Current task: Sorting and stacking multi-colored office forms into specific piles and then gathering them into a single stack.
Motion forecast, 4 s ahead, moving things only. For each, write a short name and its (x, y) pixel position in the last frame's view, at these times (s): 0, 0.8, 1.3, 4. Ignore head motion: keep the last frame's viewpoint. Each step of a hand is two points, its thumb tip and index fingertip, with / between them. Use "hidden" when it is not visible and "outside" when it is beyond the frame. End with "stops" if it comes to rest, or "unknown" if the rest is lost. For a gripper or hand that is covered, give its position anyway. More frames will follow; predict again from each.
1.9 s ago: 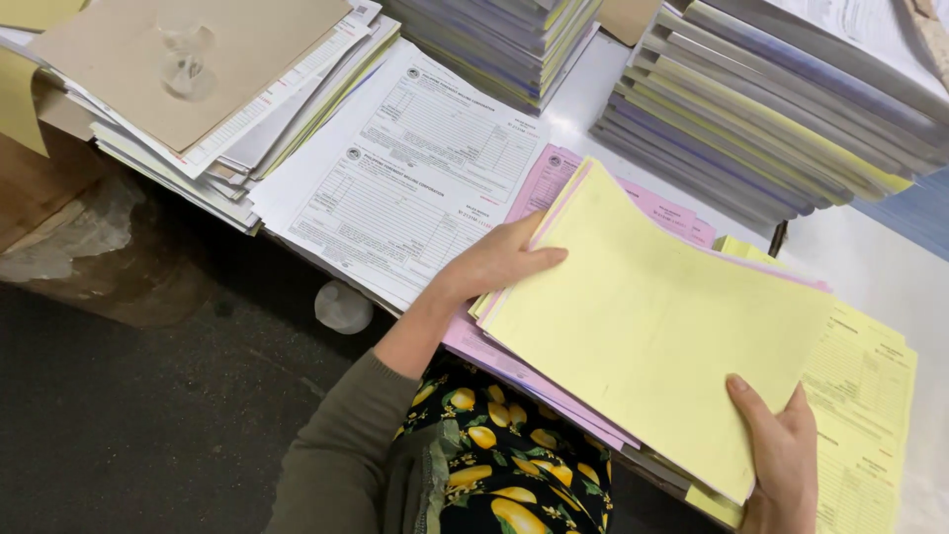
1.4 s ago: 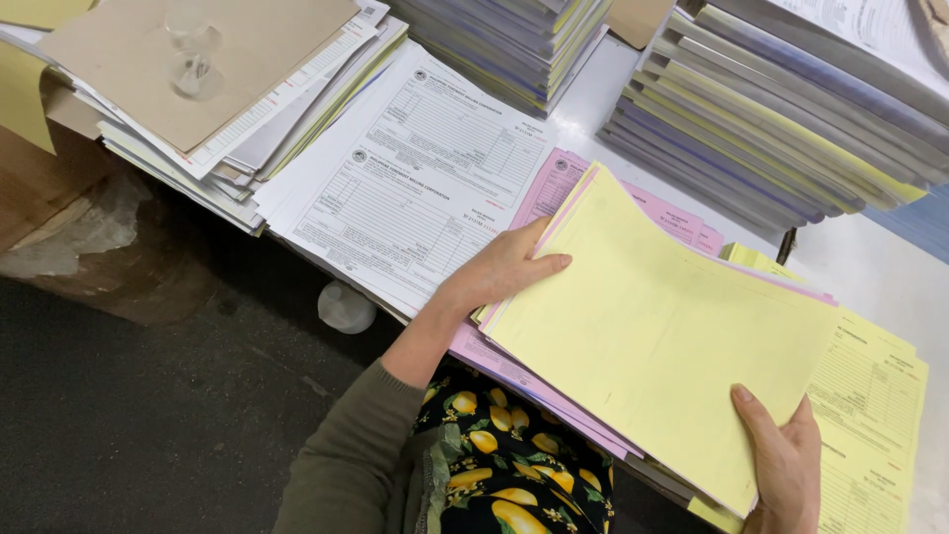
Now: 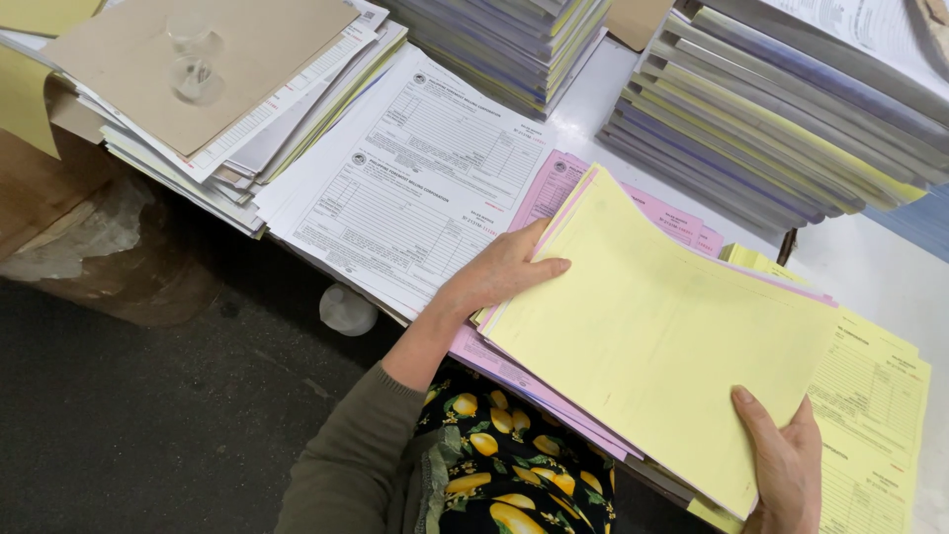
stack of collated yellow, pink and white forms: (657, 344) (655, 344) (654, 345) (630, 340)
right hand: (742, 397)/(773, 376) (741, 396)/(772, 377) (748, 405)/(787, 371) (902, 308)/(944, 306)

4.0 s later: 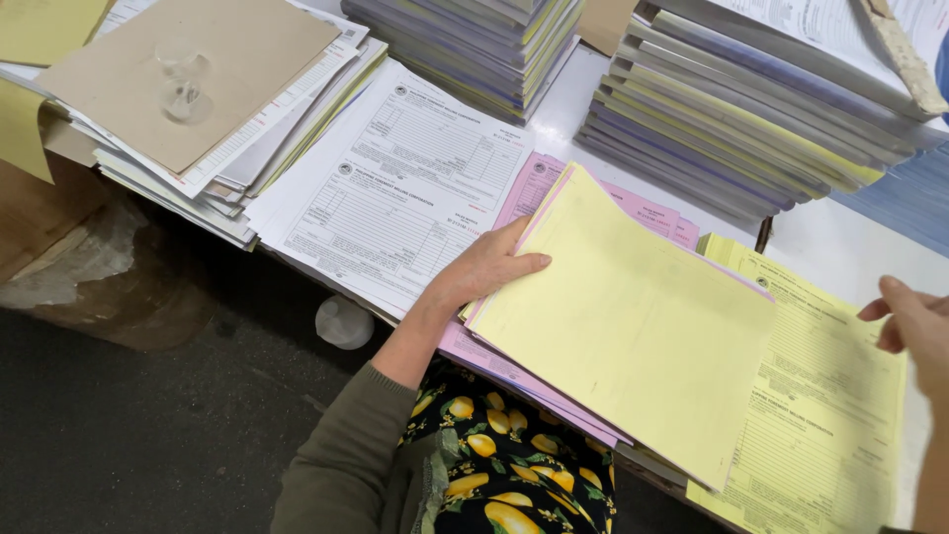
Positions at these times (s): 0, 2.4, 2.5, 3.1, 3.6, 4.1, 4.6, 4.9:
stack of collated yellow, pink and white forms: (623, 329) (616, 320) (616, 323) (607, 323) (629, 326) (692, 274) (714, 290) (725, 278)
left hand: (547, 261)/(547, 223) (534, 255)/(535, 221) (535, 256)/(536, 223) (542, 253)/(542, 218) (562, 261)/(571, 238) (540, 246)/(557, 208) (568, 261)/(556, 182) (572, 247)/(576, 201)
right hand: (884, 290)/(925, 287) (847, 238)/(882, 193) (825, 266)/(861, 223) (704, 387)/(742, 348) (720, 364)/(728, 351) (839, 364)/(800, 382) (850, 383)/(878, 369) (836, 362)/(875, 345)

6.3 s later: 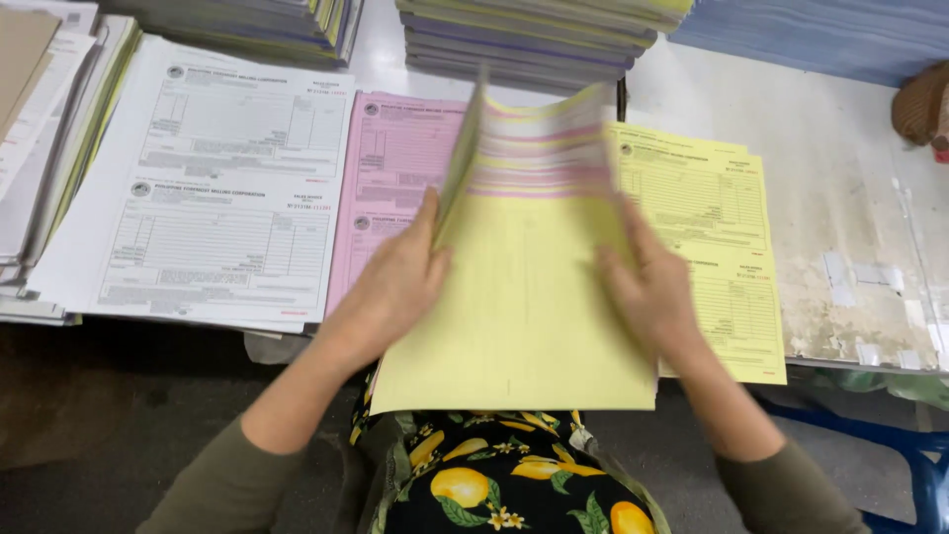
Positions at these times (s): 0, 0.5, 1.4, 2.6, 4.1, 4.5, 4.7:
stack of collated yellow, pink and white forms: (522, 267) (520, 136) (482, 175) (494, 229) (477, 181) (468, 163) (483, 184)
left hand: (447, 240)/(427, 174) (303, 179)/(329, 163) (309, 230)/(238, 137) (399, 202)/(435, 147) (305, 208)/(288, 152) (317, 210)/(316, 170) (335, 252)/(319, 170)
right hand: (603, 252)/(625, 197) (702, 199)/(687, 189) (626, 225)/(678, 148) (574, 207)/(573, 189) (659, 195)/(664, 185) (633, 180)/(646, 160) (606, 216)/(618, 167)

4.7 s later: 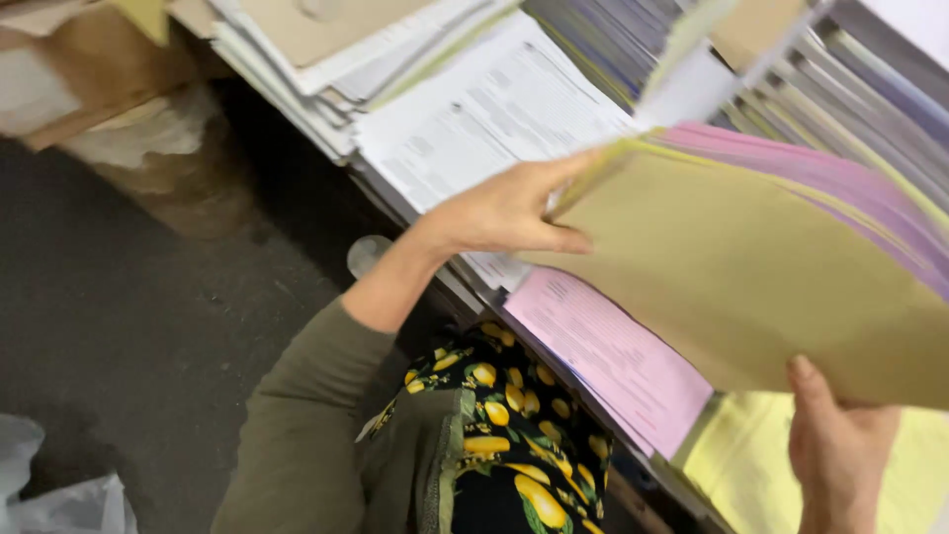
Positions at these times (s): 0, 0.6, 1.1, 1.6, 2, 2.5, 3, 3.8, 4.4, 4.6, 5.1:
stack of collated yellow, pink and white forms: (741, 260) (690, 306) (668, 316) (683, 325) (762, 265) (749, 245) (769, 260) (640, 295) (680, 257) (812, 220) (839, 228)
left hand: (595, 235)/(624, 168) (620, 241)/(671, 192) (611, 250)/(630, 186) (612, 229)/(626, 215) (625, 199)/(651, 138) (603, 185)/(624, 147) unknown
right hand: (818, 354)/(859, 322) (745, 337)/(763, 292) (768, 346)/(790, 302) (778, 359)/(791, 340) (896, 393)/(904, 377) (861, 363)/(920, 329) (889, 350)/(899, 323) (719, 294)/(711, 282) (752, 268)/(781, 223) (926, 275)/outside (942, 290)/outside

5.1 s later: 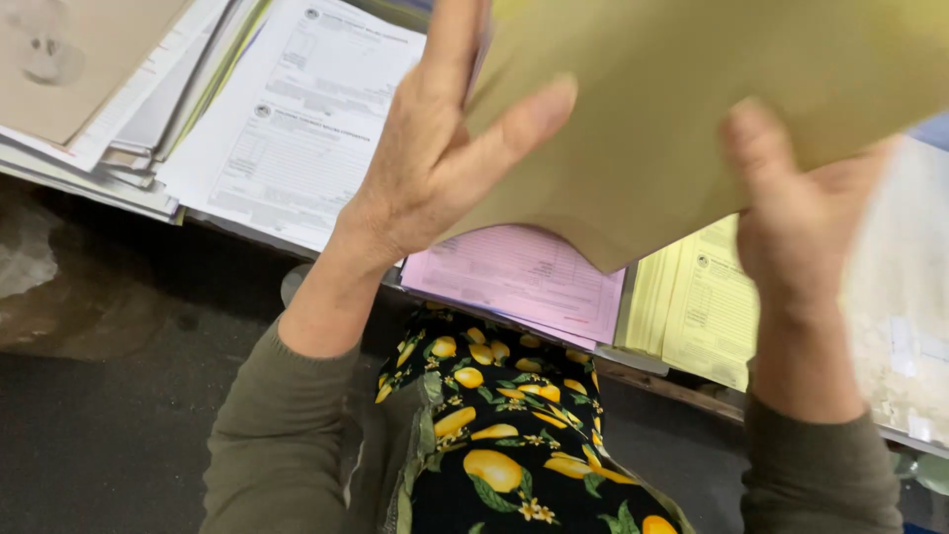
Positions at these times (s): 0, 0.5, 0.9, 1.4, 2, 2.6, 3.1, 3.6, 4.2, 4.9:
stack of collated yellow, pink and white forms: (638, 96) (617, 99) (568, 233) (542, 248) (547, 283) (647, 135) (607, 108) (556, 199) (587, 219) (578, 142)
left hand: (524, 109)/(524, 16) (505, 148)/(458, 47) (525, 185)/(524, 122) (496, 197)/(507, 164) (511, 224)/(498, 169) (516, 122)/(510, 62) (500, 145)/(503, 133) (506, 242)/(525, 231) (423, 203)/(450, 192) (417, 174)/(407, 124)
right hand: (755, 116)/(788, 76) (665, 180)/(695, 139) (616, 197)/(627, 157) (594, 233)/(611, 160) (600, 234)/(617, 182) (768, 166)/(793, 125) (699, 148)/(690, 134) (707, 139)/(716, 91) (681, 249)/(676, 217) (720, 223)/(764, 179)

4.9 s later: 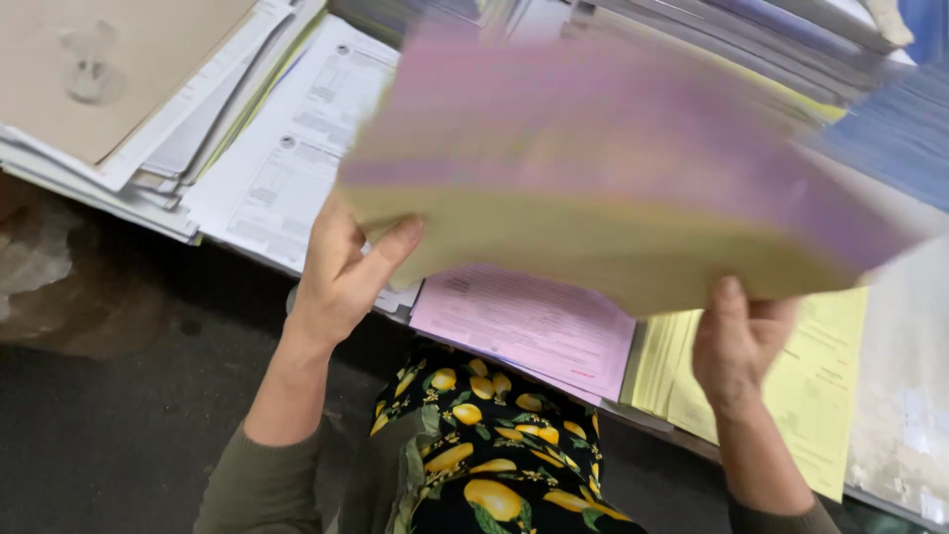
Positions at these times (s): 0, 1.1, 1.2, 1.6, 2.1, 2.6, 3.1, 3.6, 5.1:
stack of collated yellow, pink and white forms: (593, 185) (599, 253) (585, 278) (516, 288) (547, 296) (620, 181) (614, 248) (581, 205) (564, 202)
left hand: (432, 208)/(426, 158) (506, 207)/(553, 180) (504, 249)/(575, 237) (491, 189)/(519, 150) (489, 270)/(491, 210) (398, 215)/(409, 201) (453, 207)/(526, 146) (429, 209)/(374, 107) (513, 160)/(515, 120)
right hand: (731, 274)/(777, 234) (678, 240)/(678, 220) (664, 266)/(666, 242) (605, 313)/(598, 250) (638, 301)/(661, 252) (765, 306)/(776, 273) (770, 282)/(894, 231) (709, 278)/(772, 239) (631, 280)/(696, 197)

